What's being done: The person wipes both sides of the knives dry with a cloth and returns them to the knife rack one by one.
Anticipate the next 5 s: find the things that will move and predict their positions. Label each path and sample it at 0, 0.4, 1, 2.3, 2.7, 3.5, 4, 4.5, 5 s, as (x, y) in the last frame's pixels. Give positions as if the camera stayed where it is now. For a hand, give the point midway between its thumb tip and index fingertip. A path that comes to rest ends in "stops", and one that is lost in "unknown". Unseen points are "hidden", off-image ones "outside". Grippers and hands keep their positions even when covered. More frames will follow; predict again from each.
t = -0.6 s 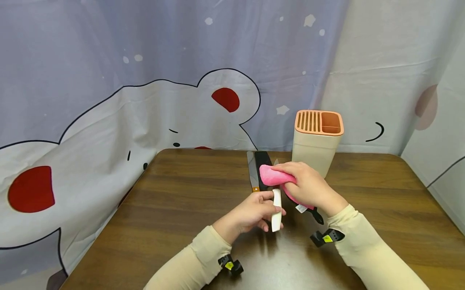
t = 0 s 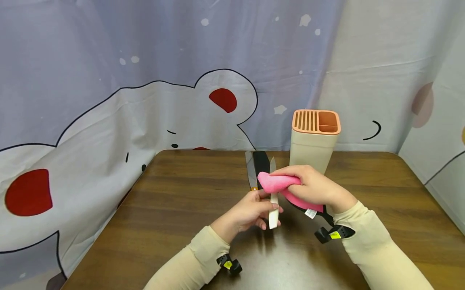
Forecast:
small white-handled knife: (274, 196) (277, 195) (274, 195) (276, 194) (275, 192) (274, 193) (266, 184) (260, 178) (256, 174)
pink cloth: (285, 186) (290, 171) (283, 186) (281, 183) (288, 177) (283, 184) (275, 184) (275, 189) (278, 201)
left hand: (279, 202) (282, 202) (279, 203) (279, 202) (278, 197) (277, 197) (270, 191) (263, 185) (256, 176)
right hand: (279, 179) (285, 163) (275, 180) (274, 179) (283, 170) (276, 177) (269, 177) (267, 182) (271, 193)

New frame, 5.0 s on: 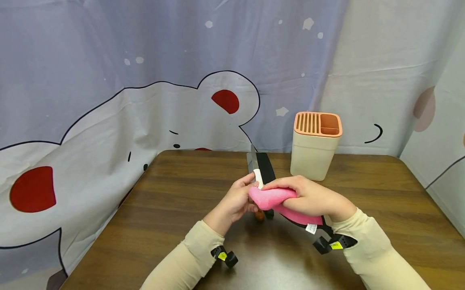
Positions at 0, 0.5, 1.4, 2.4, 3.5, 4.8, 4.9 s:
small white-handled knife: (258, 175) (264, 182) (260, 176) stops
pink cloth: (280, 201) (276, 180) (278, 201) (276, 196) (274, 196) (272, 197) (271, 199)
right hand: (273, 193) (274, 173) (271, 194) (268, 189) (268, 188) (266, 189) (266, 192)

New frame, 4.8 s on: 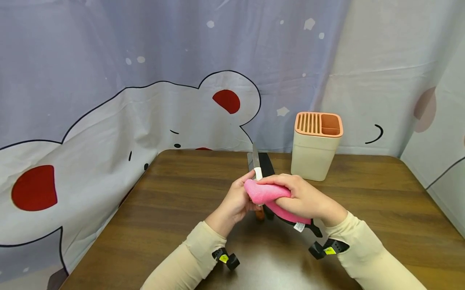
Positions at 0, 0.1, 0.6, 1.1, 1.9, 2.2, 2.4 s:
small white-handled knife: (259, 173) (259, 174) (259, 175) (259, 174) (256, 168) (255, 160) (254, 153)
pink cloth: (272, 197) (272, 199) (282, 206) (328, 201) (339, 215) (347, 215) (347, 215)
left hand: (257, 176) (256, 175) (258, 179) (260, 180) (253, 175) (250, 167) (249, 153)
right hand: (267, 189) (266, 191) (277, 197) (319, 193) (321, 199) (317, 165) (315, 145)

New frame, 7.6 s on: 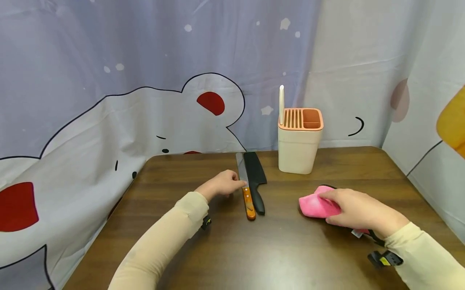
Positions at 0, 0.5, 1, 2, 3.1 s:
pink cloth: (323, 205) (321, 202) (318, 199) (324, 199) (316, 170)
right hand: (320, 205) (327, 208) (320, 199) (321, 196) (311, 165)

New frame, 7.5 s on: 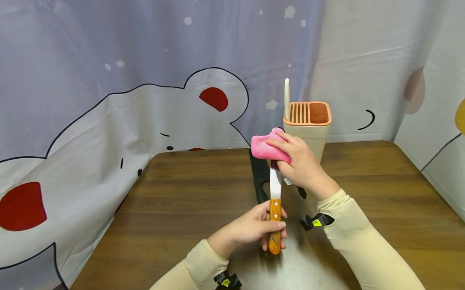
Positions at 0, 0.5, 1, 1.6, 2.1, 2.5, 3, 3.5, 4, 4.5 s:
pink cloth: (271, 148) (260, 165) (260, 184) (278, 158) (273, 153) (266, 168) (265, 186) (279, 168) (277, 154) (267, 179)
knife with orange wooden handle: (275, 191) (267, 185) (262, 182) (267, 184) (272, 189) (268, 187) (266, 188) (268, 186) (276, 191) (270, 191)
left hand: (284, 219) (277, 210) (272, 205) (278, 211) (282, 217) (278, 214) (276, 211) (278, 213) (283, 220) (279, 214)
right hand: (272, 150) (262, 165) (262, 177) (277, 152) (273, 152) (268, 166) (268, 180) (277, 161) (280, 152) (271, 174)

